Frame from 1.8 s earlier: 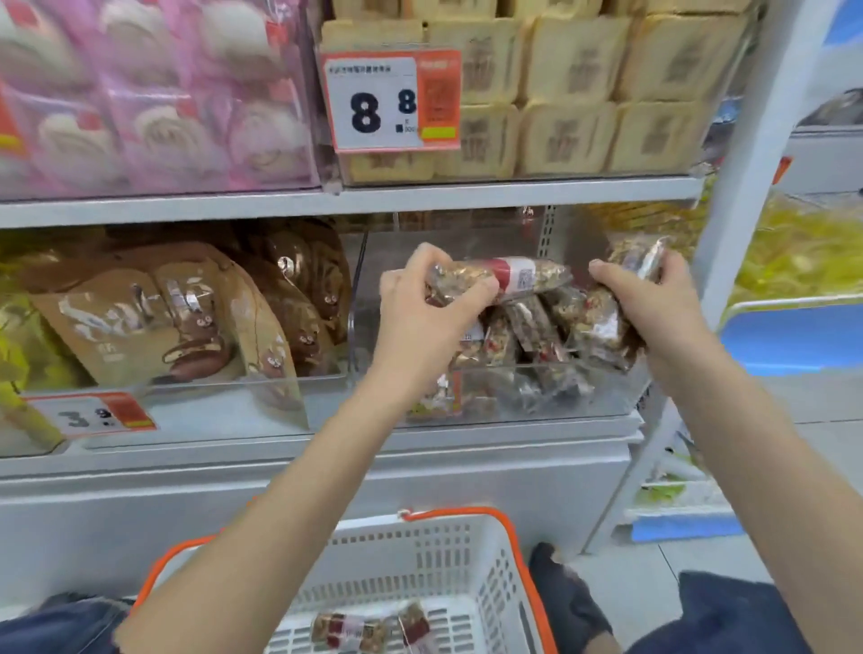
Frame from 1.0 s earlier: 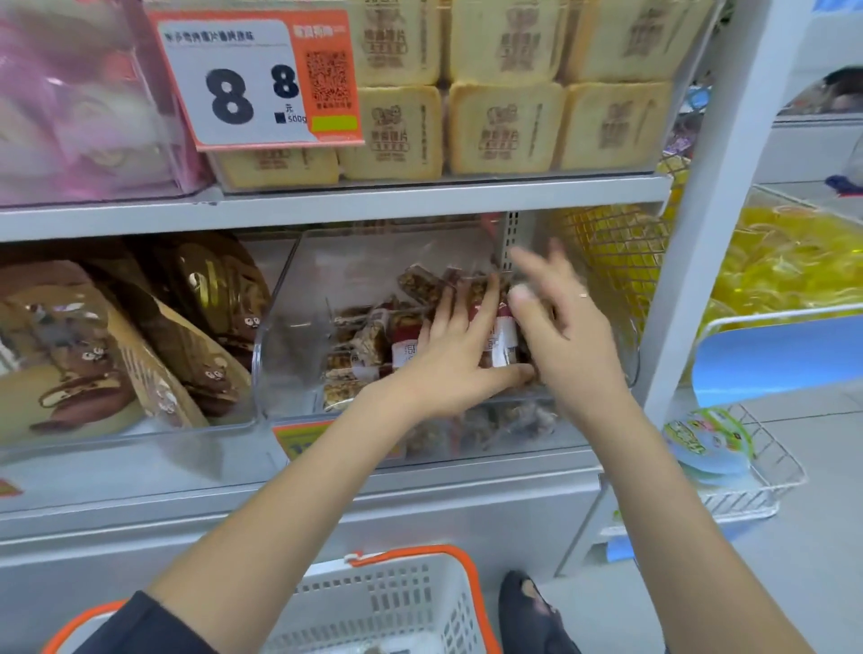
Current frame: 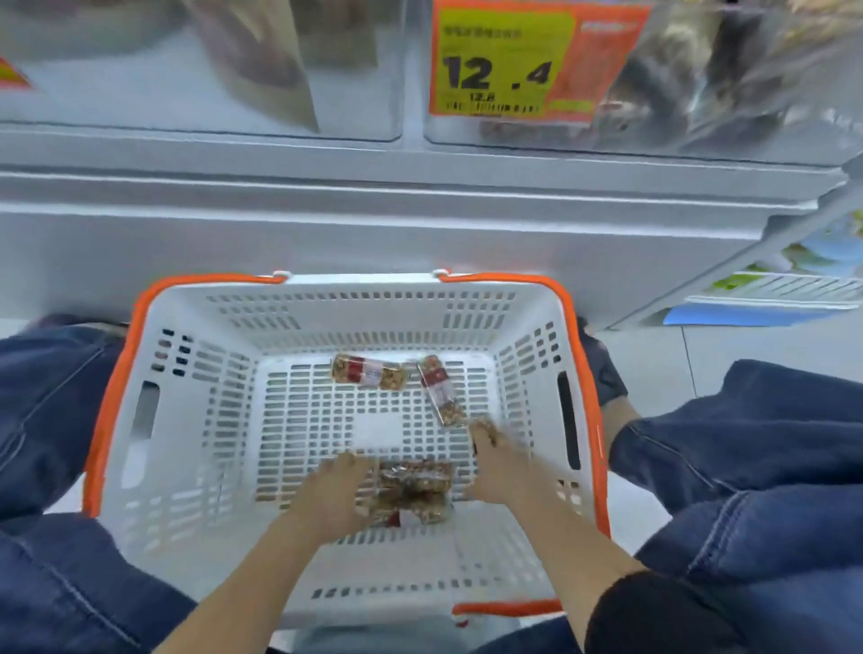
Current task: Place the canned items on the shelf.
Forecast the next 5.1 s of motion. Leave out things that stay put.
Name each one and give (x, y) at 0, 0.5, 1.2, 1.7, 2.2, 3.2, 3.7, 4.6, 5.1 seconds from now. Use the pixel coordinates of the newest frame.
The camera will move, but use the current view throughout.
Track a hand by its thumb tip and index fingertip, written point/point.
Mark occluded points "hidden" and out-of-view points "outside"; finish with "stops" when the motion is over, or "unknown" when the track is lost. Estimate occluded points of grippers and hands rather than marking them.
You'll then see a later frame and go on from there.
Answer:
bunch of wrapped nut bars: (411, 492) (421, 493) (409, 495) (376, 474) (361, 395) outside outside outside outside
nut bar with red-white label: (481, 434) (465, 448) (462, 398) (437, 428) (458, 394) outside outside outside outside
nut bar with red-white label: (440, 388) (440, 388) (440, 388) (432, 384) (428, 378) outside outside outside outside
left hand: (376, 506)/(372, 454) (415, 508)/(396, 459) (396, 522)/(389, 497) (378, 503)/(367, 491) (380, 414)/(368, 414) outside outside outside outside
right hand: (471, 474)/(474, 418) (445, 470)/(477, 410) (446, 397)/(475, 361) (413, 407)/(453, 361) (420, 371)/(457, 336) outside outside outside outside

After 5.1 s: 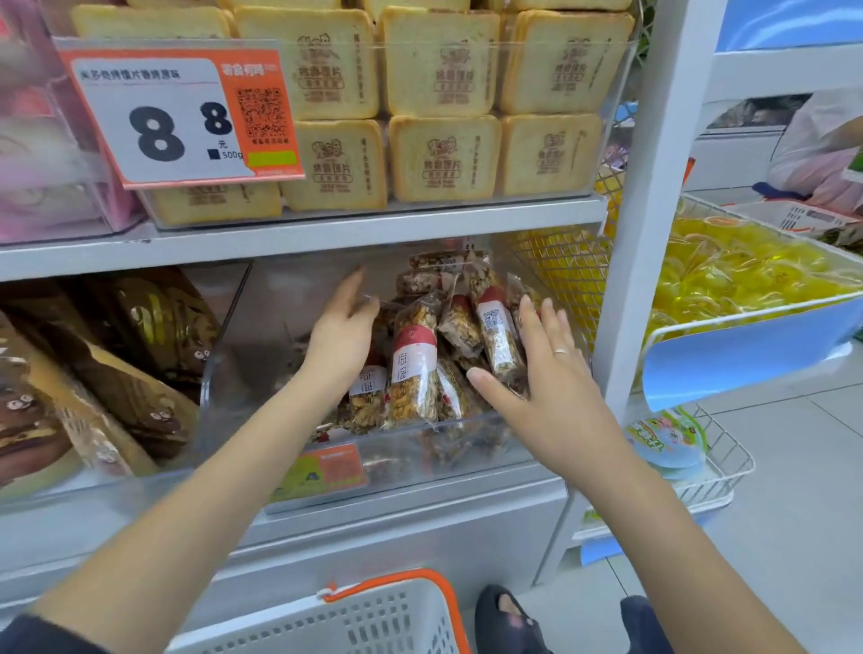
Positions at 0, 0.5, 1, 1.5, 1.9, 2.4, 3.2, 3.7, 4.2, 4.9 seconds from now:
nut bar with red-white label: outside outside outside outside outside (493, 308) (519, 337) stops
nut bar with red-white label: (367, 384) (367, 384) (367, 384) (367, 384) (367, 384) (367, 384) (337, 364) (334, 386) (331, 412) (331, 412)
left hand: (374, 292)/(365, 256) outside/(256, 653) outside outside (262, 631)/outside (305, 428)/(301, 444) (345, 369)/(325, 363) (324, 401)/(364, 357) (346, 322)/(345, 298) (305, 323)/(314, 319)
right hand: (470, 366)/(526, 288) (352, 622)/(368, 586) outside outside outside (471, 324)/(502, 279) (396, 371)/(361, 300) (323, 389)/(355, 364) (407, 365)/(408, 334) (401, 340)/(391, 296)

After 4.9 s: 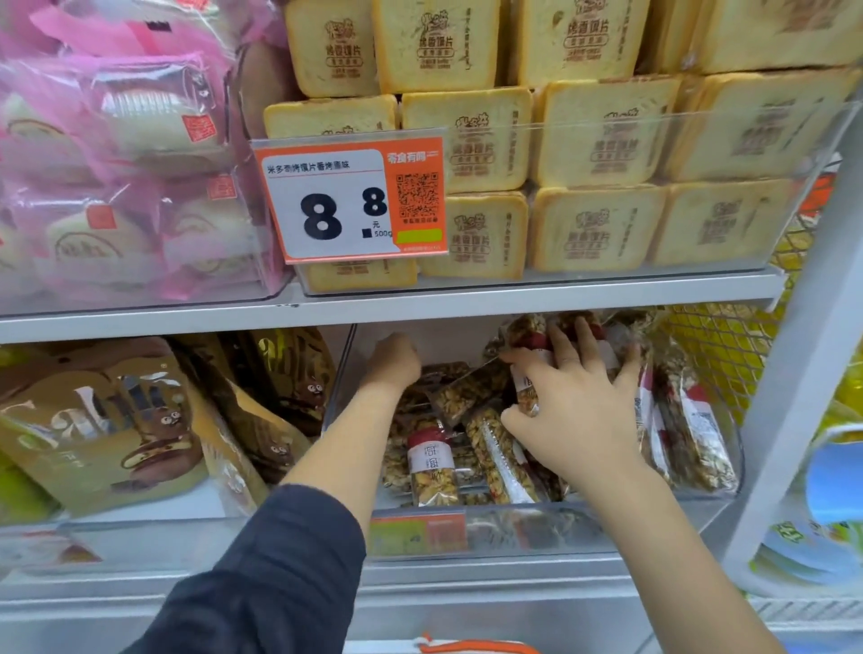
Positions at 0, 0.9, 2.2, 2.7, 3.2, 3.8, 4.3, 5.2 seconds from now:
nut bar with red-white label: (431, 464) (431, 464) (431, 464) (431, 464) (431, 464) (431, 464) (436, 460) (466, 421)
nut bar with red-white label: (469, 391) (469, 391) (497, 391) (446, 380) (447, 384) (447, 393) (450, 409) (450, 409)
left hand: (406, 358)/(413, 352) (410, 376)/(426, 361) (522, 403)/(524, 369) (409, 368)/(433, 371) (412, 397)/(422, 383) (403, 405)/(414, 387) (393, 454)/(441, 407) (461, 433)/(459, 374)
right hand: (510, 397)/(501, 347) (519, 423)/(499, 368) (488, 452)/(495, 352) (535, 424)/(531, 402) (533, 417)/(527, 394) (529, 454)/(535, 422) (524, 435)/(533, 403) (458, 445)/(469, 375)

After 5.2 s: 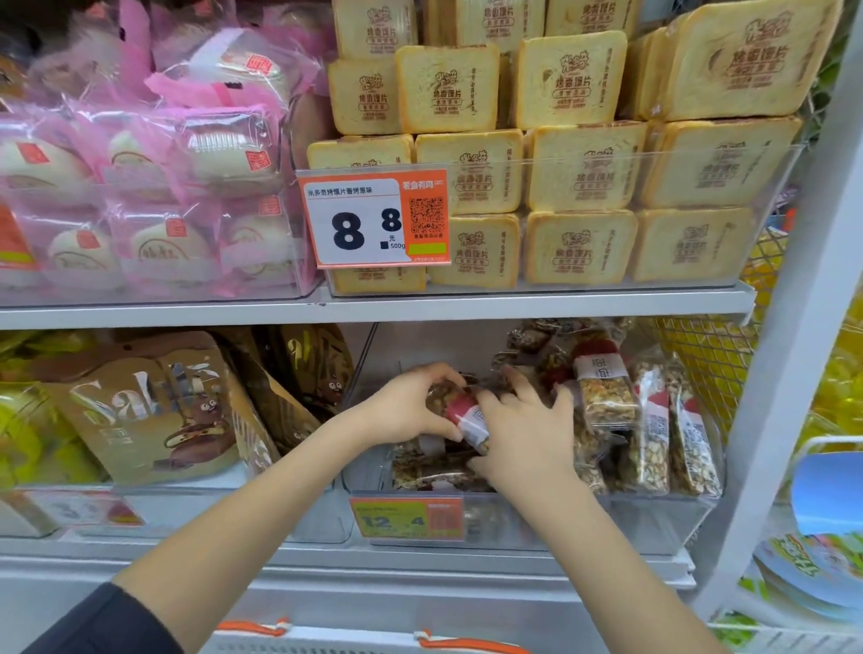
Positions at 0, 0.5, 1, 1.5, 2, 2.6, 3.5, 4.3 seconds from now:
nut bar with red-white label: (464, 414) (495, 390) stops
nut bar with red-white label: (438, 469) (438, 469) (438, 469) (460, 442) (452, 464) (449, 467) (469, 463) (469, 472)
left hand: (463, 431)/(464, 378) (426, 431)/(432, 424) (426, 428)/(435, 391) (431, 463)/(430, 435) (462, 466)/(433, 462) (431, 463)/(468, 443) (456, 499)/(467, 493) (438, 481)/(442, 460)
right hand: (459, 441)/(472, 379) (526, 415)/(516, 365) (527, 419)/(516, 371) (527, 418)/(512, 368) (523, 422)/(511, 369) (521, 418)/(512, 370) stops

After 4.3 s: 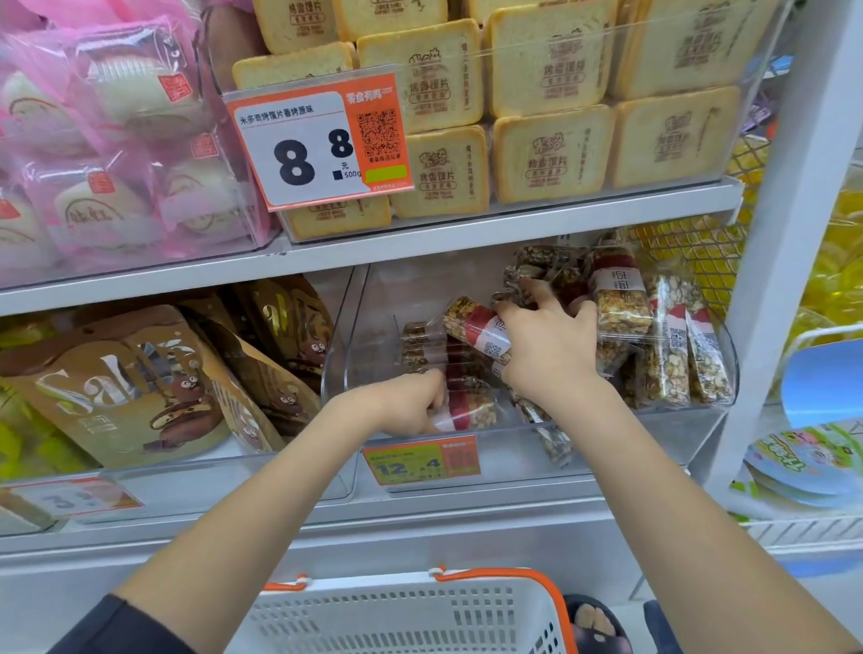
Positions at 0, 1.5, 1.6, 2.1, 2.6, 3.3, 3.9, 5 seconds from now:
nut bar with red-white label: (480, 330) (486, 315) (486, 309) (433, 319) (439, 300) (449, 316) hidden (439, 313)
nut bar with red-white label: (461, 411) (436, 405) stops
nut bar with red-white label: hidden (505, 375) (516, 391) (482, 402) (488, 407) (494, 408) stops
nut bar with red-white label: hidden hidden hidden hidden (517, 343) (510, 347) (454, 325) (445, 336)
left hand: (434, 427)/(436, 406) (439, 306)/(466, 320) (436, 296)/(471, 312) (420, 306)/(424, 302) (435, 322)/(433, 264) (454, 309)/(453, 281) (477, 322)/(493, 281) (467, 422)/(490, 391)
right hand: (506, 353)/(495, 309) (493, 355)/(491, 303) (484, 348)/(492, 309) (468, 376)/(495, 355) (504, 378)/(492, 352) (514, 356)/(493, 314) (464, 320)/(496, 263) (509, 390)/(497, 325)

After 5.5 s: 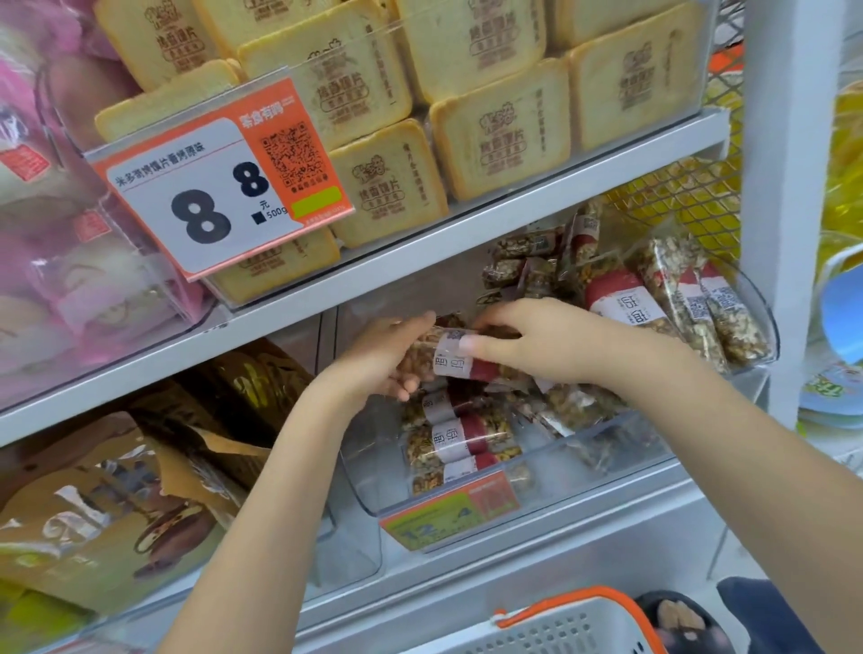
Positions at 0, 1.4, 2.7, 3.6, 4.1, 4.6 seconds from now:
nut bar with red-white label: (461, 356) (447, 388) (442, 394) hidden hidden hidden
nut bar with red-white label: hidden (489, 336) (444, 352) (466, 435) (459, 428) (452, 476)
nut bar with red-white label: hidden hidden (503, 384) (518, 303) (519, 305) (477, 341)
left hand: (439, 315)/(440, 345) (444, 405)/(436, 354) (440, 347)/(431, 294) (438, 401)/(438, 396) (451, 422)/(449, 390) (469, 342)/(480, 341)
right hand: (456, 348)/(463, 331) (511, 359)/(477, 324) (491, 433)/(496, 332) (511, 350)/(522, 255) (511, 350)/(523, 254) (483, 379)/(490, 287)

